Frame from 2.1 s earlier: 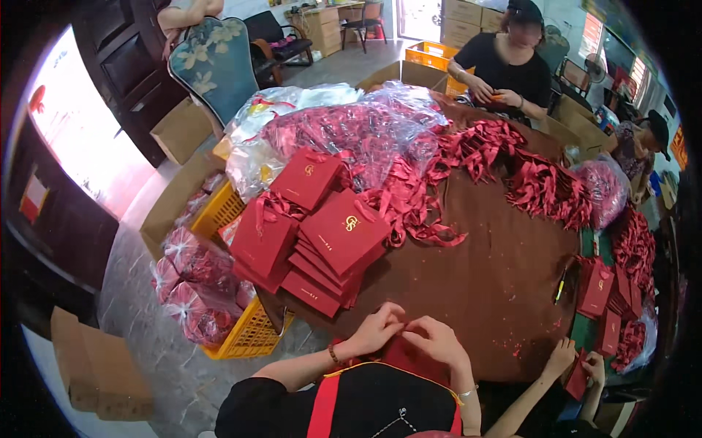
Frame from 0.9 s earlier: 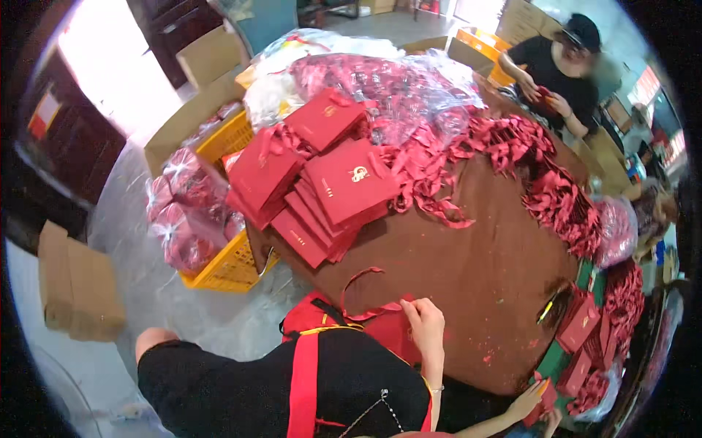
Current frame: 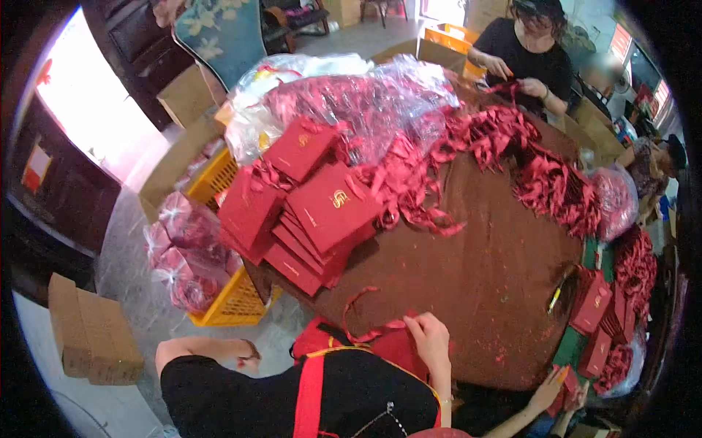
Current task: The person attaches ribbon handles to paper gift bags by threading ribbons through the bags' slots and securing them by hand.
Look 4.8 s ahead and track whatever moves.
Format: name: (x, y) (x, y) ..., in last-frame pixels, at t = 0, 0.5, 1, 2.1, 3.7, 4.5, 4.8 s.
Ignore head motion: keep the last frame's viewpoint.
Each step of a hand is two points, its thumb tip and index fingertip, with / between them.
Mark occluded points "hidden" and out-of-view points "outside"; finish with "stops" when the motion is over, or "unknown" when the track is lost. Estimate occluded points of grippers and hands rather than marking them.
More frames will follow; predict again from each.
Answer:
red satin ribbon handle: (353, 331) (364, 299) (365, 298) (350, 291) (346, 289) stops
left hand: (289, 367)/(286, 364) (406, 326)/(408, 316) (408, 328)/(406, 320) (398, 316)/(395, 314) (393, 315)/(387, 313) (391, 315)/(386, 313) (397, 314)/(391, 312)
right hand: (409, 321)/(415, 325) (407, 326)/(414, 326) (410, 321)/(415, 324) (409, 329)/(406, 319) (403, 324)/(398, 315) stops

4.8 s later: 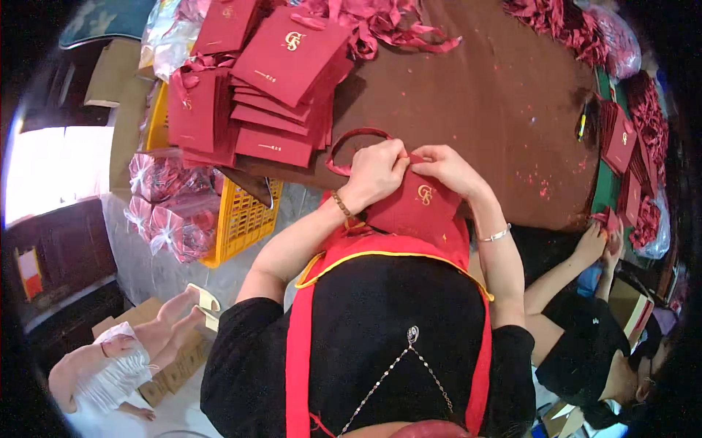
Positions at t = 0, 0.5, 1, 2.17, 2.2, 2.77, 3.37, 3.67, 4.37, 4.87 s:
red paper gift bag with gold logo: (415, 204) (416, 207) (411, 207) (400, 212) (400, 211) (397, 183) (386, 179) (393, 173) (385, 207) (392, 197)
red satin ribbon handle: (335, 147) (338, 153) (336, 150) (336, 143) (336, 142) (329, 160) hidden hidden (341, 142) (362, 132)
left hand: (407, 159)/(400, 158) (409, 165)/(403, 162) (405, 162)/(401, 160) (390, 185)/(386, 180) (389, 183)/(386, 179) (382, 156)/(379, 153) (370, 154)/(368, 151) (373, 149)/(372, 148) (386, 166)/(384, 165) (365, 148)/(363, 145)
right hand: (415, 169)/(410, 163) (419, 169)/(414, 163) (412, 169)/(408, 160) (456, 233)/(470, 228) (453, 237)/(470, 234) (444, 259)/(451, 256) (410, 238)/(405, 238) (429, 230)/(426, 228) (401, 171)/(407, 156) (408, 172)/(407, 162)

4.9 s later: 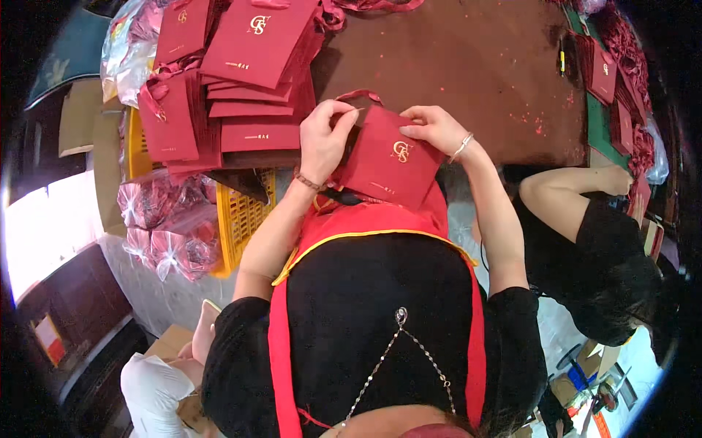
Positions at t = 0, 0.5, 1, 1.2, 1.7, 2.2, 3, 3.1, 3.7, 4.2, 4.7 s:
red paper gift bag with gold logo: (393, 159) (388, 171) (385, 174) (385, 175) (385, 176) (388, 181) (379, 186) (383, 187) (387, 189) (374, 187) (385, 186)
red satin ribbon handle: (349, 99) (326, 114) (323, 114) (326, 112) (325, 115) (323, 115) (349, 105) (351, 102) (352, 149) (341, 106) (358, 158)
left hand: (356, 114)/(353, 112) (375, 132)/(367, 133) (373, 134)/(364, 134) (375, 135)/(366, 134) (375, 135)/(366, 135) (375, 142)/(372, 140) (383, 151)/(377, 135) (386, 153)/(380, 138) (393, 150)/(398, 151) (370, 143)/(382, 117) (360, 106)/(368, 91)
right hand: (402, 131)/(399, 122) (391, 140)/(381, 129) (390, 142)/(381, 130) (391, 144)/(381, 133) (389, 147)/(380, 135) (389, 148)/(380, 133) (391, 151)/(393, 136) (392, 151)/(396, 139) (393, 162)/(397, 152) (386, 159)/(391, 144) (412, 171)/(413, 168)

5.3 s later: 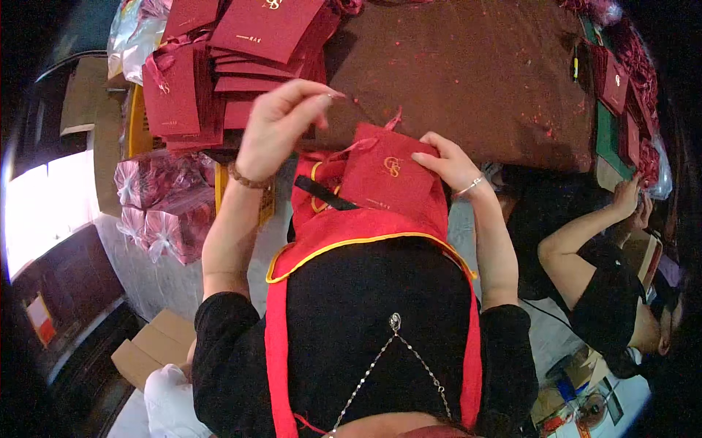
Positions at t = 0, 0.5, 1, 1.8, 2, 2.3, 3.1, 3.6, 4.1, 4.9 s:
red paper gift bag with gold logo: (388, 172) (390, 177) (393, 181) (399, 186) (401, 188) (402, 192) (385, 189) (368, 166) (354, 172) (383, 176)
red satin ribbon handle: (346, 148) (350, 128) (337, 137) (340, 148) (339, 151) (344, 154) (356, 157) (362, 158) (354, 160) (416, 121)
left hand: (329, 102)/(336, 100) (388, 148)/(385, 145) (397, 152)/(391, 152) (402, 155)/(396, 156) (403, 153)/(403, 147) (407, 156)/(406, 150) (397, 163)/(390, 154) (385, 134)/(389, 131) (371, 140)/(382, 124) (418, 104)/(411, 114)
right hand: (413, 156)/(417, 153) (411, 152)/(402, 146) (412, 154)/(401, 144) (414, 158)/(407, 142) (413, 157)/(407, 143) (418, 163)/(413, 147) (399, 162)/(401, 151) (382, 152)/(391, 144) (370, 159)/(381, 150) (419, 159)/(420, 151)

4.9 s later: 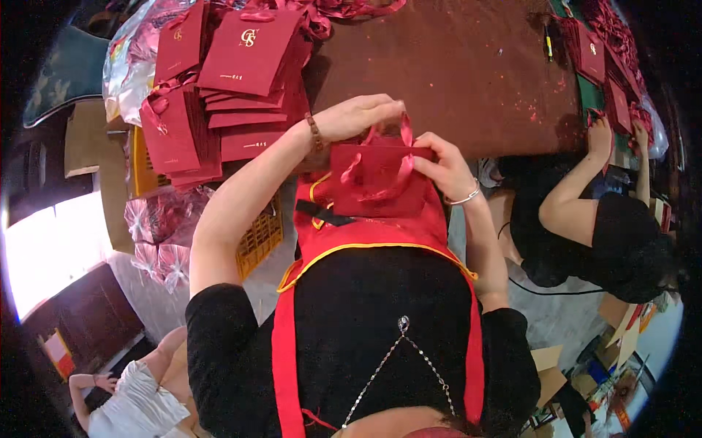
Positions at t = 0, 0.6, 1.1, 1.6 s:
red paper gift bag with gold logo: (378, 183) (378, 183) (408, 146) (392, 123)
red satin ribbon handle: (401, 126) (388, 93) (424, 83) (394, 72)
left hand: (399, 109)/(396, 120) (360, 44)/(390, 56) (385, 102)/(382, 83) (363, 20)/(354, 1)
right hand: (410, 162)/(410, 154) (411, 175)/(420, 166) (470, 112)/(471, 108) (405, 108)/(406, 93)

